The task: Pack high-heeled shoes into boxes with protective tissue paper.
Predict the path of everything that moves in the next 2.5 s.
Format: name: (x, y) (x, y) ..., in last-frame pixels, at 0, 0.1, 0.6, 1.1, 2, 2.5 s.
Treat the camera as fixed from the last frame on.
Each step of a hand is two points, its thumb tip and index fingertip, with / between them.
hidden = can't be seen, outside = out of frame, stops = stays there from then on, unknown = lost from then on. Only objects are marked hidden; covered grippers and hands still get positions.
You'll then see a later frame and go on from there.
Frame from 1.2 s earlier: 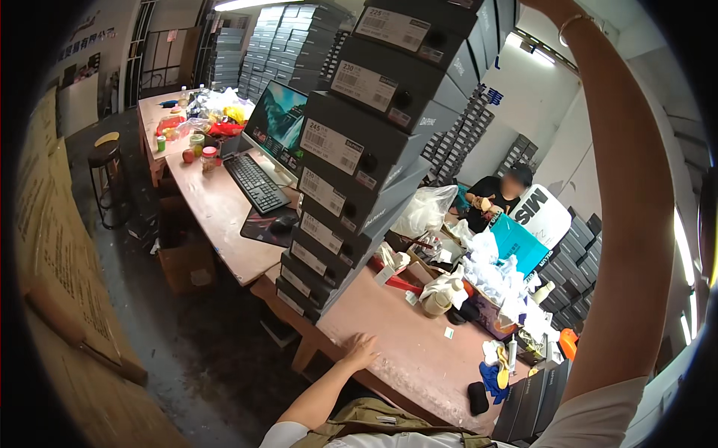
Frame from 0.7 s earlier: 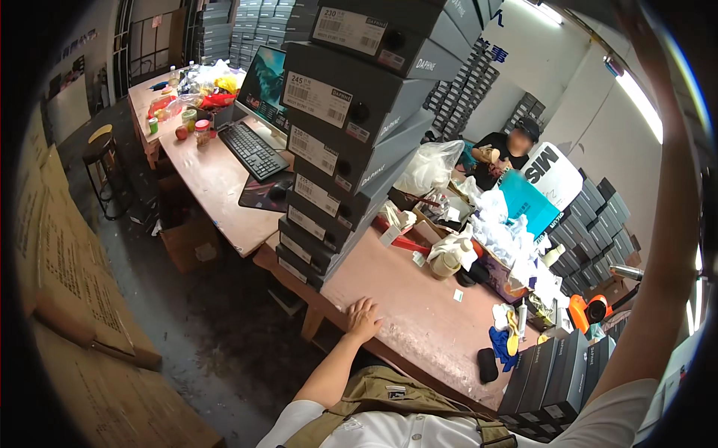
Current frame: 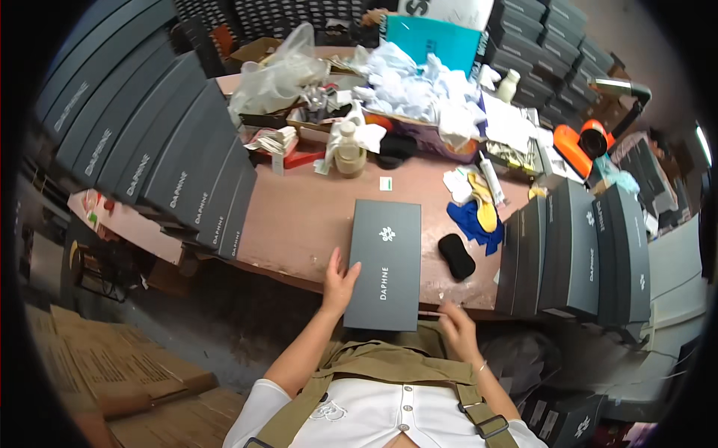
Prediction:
gray Daphne shoebox lid: (384, 264) (383, 266) (373, 237) (311, 237) stops
gray shoebox base: (383, 269) (385, 268) (403, 251) stops
shoe in white tissue wrap: hidden hidden (410, 234) (391, 231) (414, 173) (388, 207)
left hand: (359, 264)/(345, 251) (356, 272)/(353, 266) (304, 257)/(304, 231) (417, 241)/(426, 225) (390, 242)/(384, 221) (384, 281)/(392, 257)
right hand: (435, 321)/(435, 312) (431, 300)/(431, 297) (379, 273)/(375, 261) (422, 258)/(421, 251) (429, 195)/(435, 187) (412, 224)/(418, 224)

